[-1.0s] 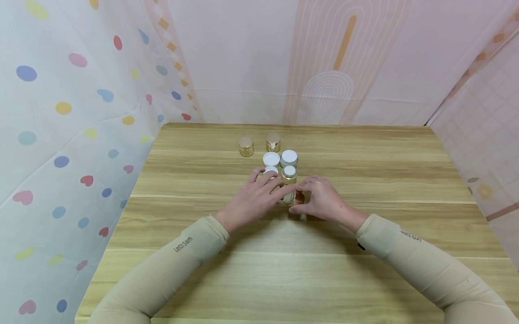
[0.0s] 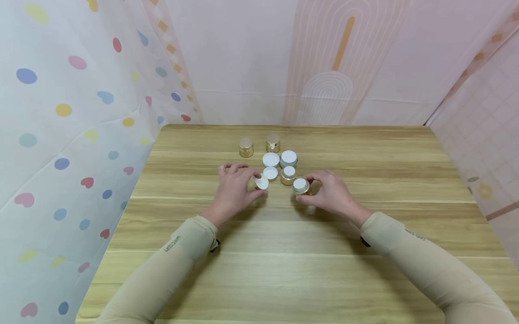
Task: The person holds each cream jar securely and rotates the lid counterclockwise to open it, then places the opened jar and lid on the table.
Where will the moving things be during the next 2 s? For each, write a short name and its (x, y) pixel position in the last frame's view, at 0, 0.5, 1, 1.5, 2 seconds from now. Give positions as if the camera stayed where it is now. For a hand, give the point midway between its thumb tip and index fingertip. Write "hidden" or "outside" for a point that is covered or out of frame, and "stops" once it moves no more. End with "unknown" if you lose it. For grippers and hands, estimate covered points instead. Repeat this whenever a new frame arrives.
gold cream jar: (302, 187) (296, 188) (290, 188) stops
gold jar lid with white lining: (261, 184) (269, 186) (274, 188) stops
left hand: (251, 185) (258, 192) (262, 195) stops
right hand: (288, 190) (281, 190) (276, 192) stops

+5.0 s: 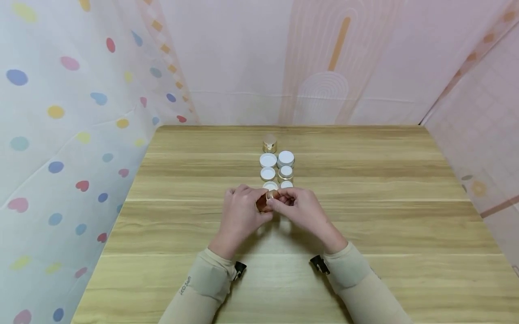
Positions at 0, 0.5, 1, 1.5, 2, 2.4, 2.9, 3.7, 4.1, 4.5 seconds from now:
right hand: (259, 203) (257, 202) (261, 196) (264, 192) (261, 196) (262, 197) stops

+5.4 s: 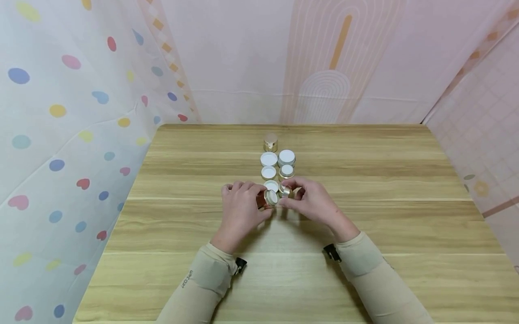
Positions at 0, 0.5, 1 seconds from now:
gold cream jar: (267, 199) (265, 198) (256, 190)
left hand: (256, 199) (254, 198) (249, 191)

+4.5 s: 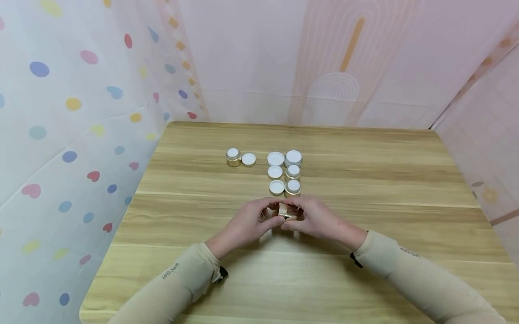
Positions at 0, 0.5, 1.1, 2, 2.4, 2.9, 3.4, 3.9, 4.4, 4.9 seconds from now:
right hand: (268, 214) (268, 209) (276, 205) stops

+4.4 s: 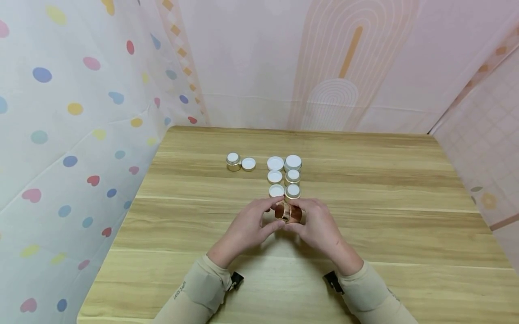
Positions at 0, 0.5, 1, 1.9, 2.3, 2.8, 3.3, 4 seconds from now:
gold jar lid with white lining: (283, 212) (284, 211) (284, 212) (284, 213) (282, 214) (271, 208) (273, 216) (277, 214)
left hand: (271, 209) (273, 210) (272, 210) (274, 213) (274, 215) (265, 206) (261, 220) (263, 221)

